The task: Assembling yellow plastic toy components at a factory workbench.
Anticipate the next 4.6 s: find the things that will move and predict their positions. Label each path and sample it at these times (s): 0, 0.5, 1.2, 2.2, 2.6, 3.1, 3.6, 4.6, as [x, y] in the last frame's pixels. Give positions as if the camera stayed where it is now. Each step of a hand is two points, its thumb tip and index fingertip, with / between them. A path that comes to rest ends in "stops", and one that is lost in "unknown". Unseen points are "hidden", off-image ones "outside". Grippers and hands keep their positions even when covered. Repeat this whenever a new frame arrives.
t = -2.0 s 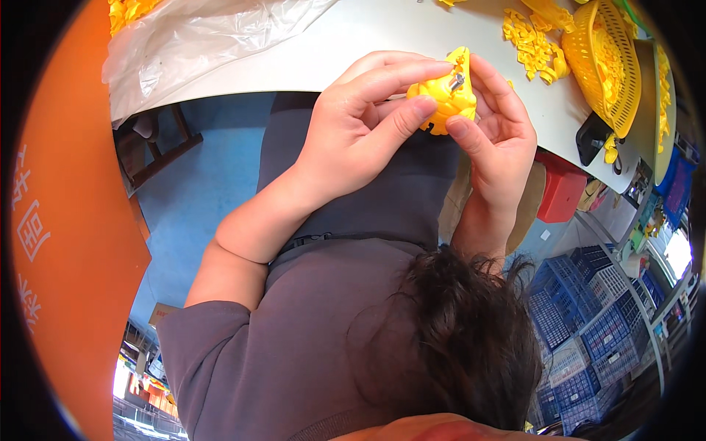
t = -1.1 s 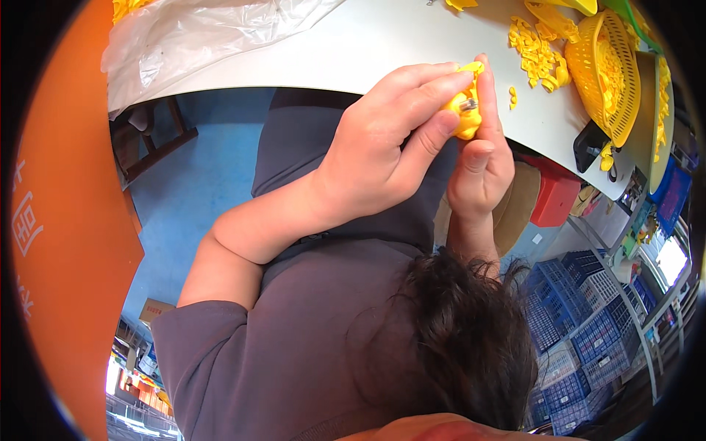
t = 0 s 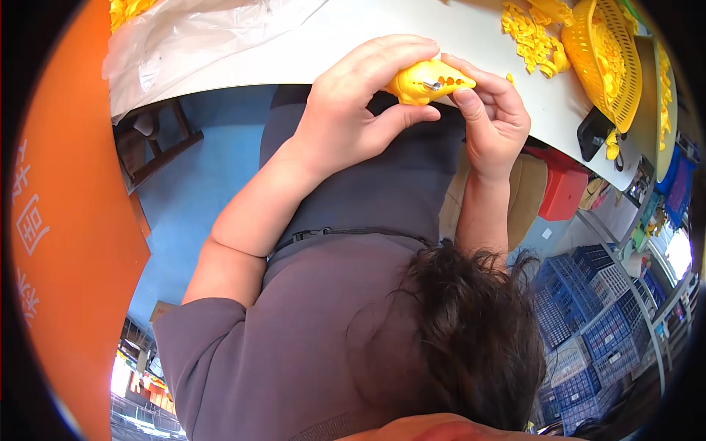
yellow plastic toy body with metal pin: [426, 83] [423, 79] [458, 89] [461, 94] [460, 91] [450, 87] [452, 86] [464, 91]
left hand: [425, 105]/[438, 45] [422, 104]/[441, 46] [437, 120]/[458, 51] [411, 114]/[450, 82] [413, 110]/[446, 91] [432, 104]/[454, 69] [430, 104]/[456, 71] [452, 101]/[478, 77]
right hand: [460, 90]/[462, 64] [448, 87]/[450, 65] [458, 127]/[478, 50] [497, 105]/[456, 45] [498, 93]/[449, 46] [492, 78]/[440, 51] [487, 70]/[436, 57] [512, 88]/[459, 44]

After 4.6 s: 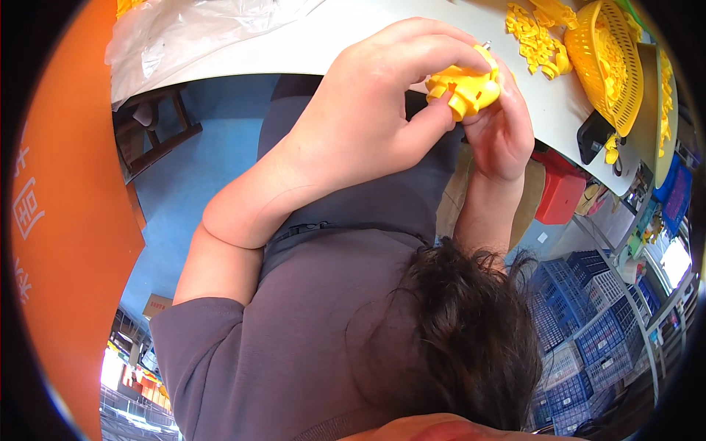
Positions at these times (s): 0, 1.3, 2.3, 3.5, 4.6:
yellow plastic toy body with metal pin: [467, 86] [484, 97] [474, 101] [467, 87] [472, 90]
left hand: [455, 95]/[481, 72] [439, 102]/[490, 78] [427, 103]/[486, 71] [459, 135]/[447, 32] [407, 121]/[455, 77]
right hand: [514, 86]/[463, 41] [514, 90]/[470, 47] [509, 97]/[458, 46] [491, 126]/[492, 43] [506, 118]/[485, 42]

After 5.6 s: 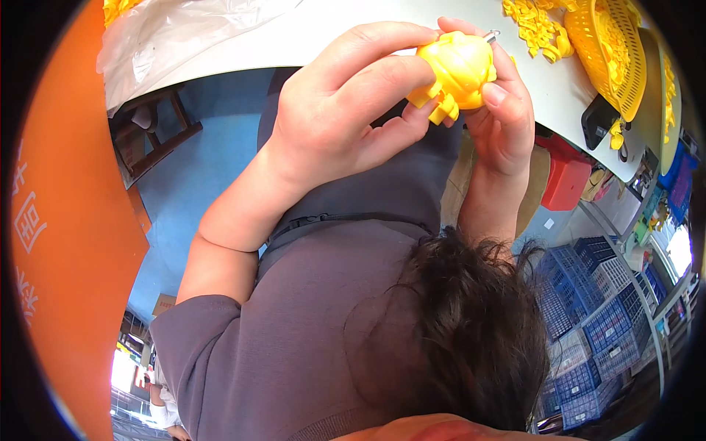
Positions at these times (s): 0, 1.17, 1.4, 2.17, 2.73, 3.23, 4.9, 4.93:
yellow plastic toy body with metal pin: [456, 72] [478, 89] [485, 87] [492, 80] [450, 88] [414, 74] [392, 37] [395, 37]
left hand: [415, 95]/[434, 72] [432, 112]/[476, 94] [438, 114]/[482, 94] [435, 119]/[490, 83] [454, 112]/[489, 35] [434, 96]/[442, 24] [394, 47]/[390, 7] [395, 48]/[390, 9]
right hand: [491, 91]/[434, 27] [513, 139]/[470, 44] [501, 147]/[474, 25] [490, 135]/[476, 32] [451, 121]/[462, 33] [441, 100]/[423, 28] [460, 69]/[490, 21] [441, 73]/[470, 24]

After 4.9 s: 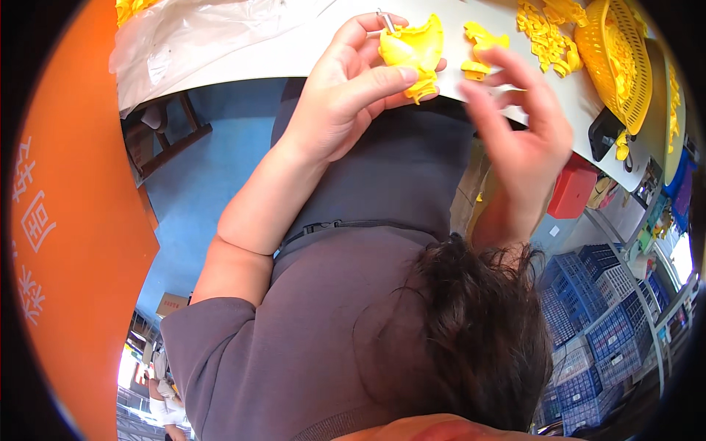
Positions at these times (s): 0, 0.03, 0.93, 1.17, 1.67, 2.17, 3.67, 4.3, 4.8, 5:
yellow plastic toy body with metal pin: [413, 53] [415, 53] [400, 58] [397, 70] [391, 65] [417, 69] [456, 88] [436, 89] [450, 114] [445, 118]
yellow plastic toy shell half: [482, 46] [482, 46] [482, 46] [482, 46] [456, 65] [432, 82] hidden hidden hidden hidden
left hand: [415, 63]/[410, 22] [416, 65]/[410, 24] [393, 47]/[399, 35] [396, 54]/[403, 45] [374, 44]/[390, 35] [380, 43]/[411, 35] [435, 124]/[439, 43] [436, 128]/[418, 30] [418, 141]/[424, 57] [408, 125]/[424, 81]
right hand: [475, 85]/[505, 39] [457, 88]/[487, 42] [423, 95]/[441, 61] [487, 56]/[514, 38] [467, 91]/[471, 62] [435, 107]/[451, 82] [497, 116]/[476, 55] [408, 129]/[443, 49] [402, 153]/[451, 73] [410, 155]/[441, 77]

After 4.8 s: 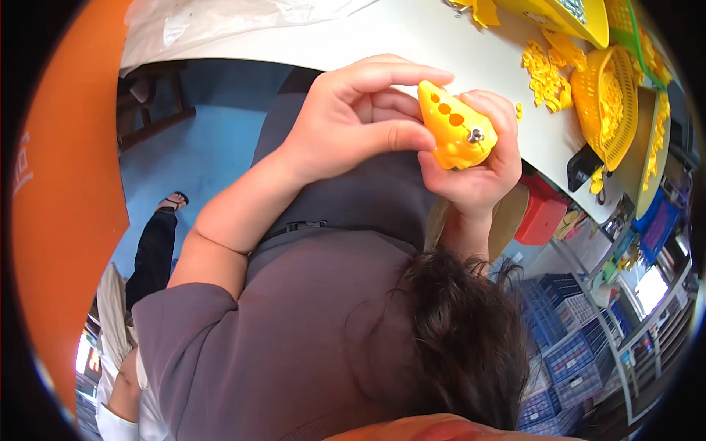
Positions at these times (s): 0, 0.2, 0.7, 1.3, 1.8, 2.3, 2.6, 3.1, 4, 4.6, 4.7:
yellow plastic toy body with metal pin: [457, 129] [451, 133] [442, 107] [456, 100] [483, 136] [578, 141] hidden hidden hidden hidden hidden
left hand: [427, 149]/[442, 74] [421, 132]/[440, 96] [402, 81]/[408, 71] [430, 85]/[447, 23] [469, 186]/[512, 116] [494, 179]/[552, 76] [380, 54]/outside [297, 44]/[288, 3] outside unknown
right hand: [405, 159]/[462, 93] [409, 162]/[452, 96] [421, 167]/[489, 92] [455, 130]/[490, 71] [469, 164]/[514, 125] [568, 168]/[596, 151] unknown

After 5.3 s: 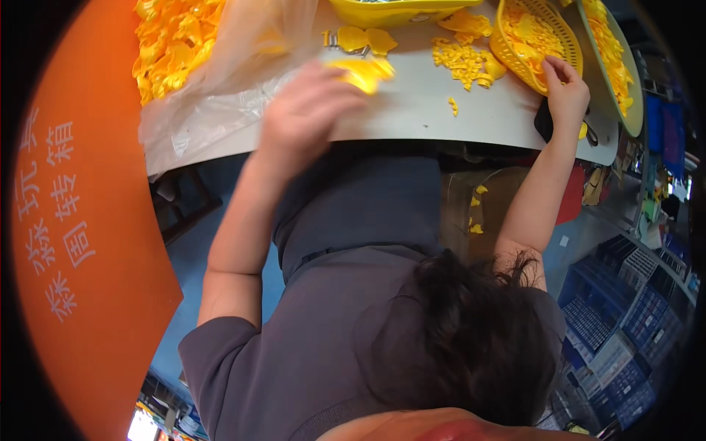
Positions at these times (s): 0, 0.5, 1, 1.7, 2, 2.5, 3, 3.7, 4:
yellow plastic toy shell half: [362, 73] [368, 95] [375, 92] [372, 95] [371, 97] [373, 98] [378, 103] [335, 79] [360, 87]
left hand: [340, 103]/[351, 99] [334, 103]/[332, 74] [372, 101]/[352, 72] [357, 98]/[354, 70] [358, 100]/[354, 74] [355, 98]/[326, 78] [373, 95]/[387, 75] [334, 93]/[324, 96] [339, 97]/[349, 88]
right hand: [546, 62]/[548, 56] [481, 73]/[480, 58] [415, 94]/[415, 83] [403, 102]/[405, 90] [403, 102]/[405, 90] [572, 45]/[577, 44] [566, 42]/[570, 44] [538, 45]/[539, 42] [500, 34]/[501, 30]

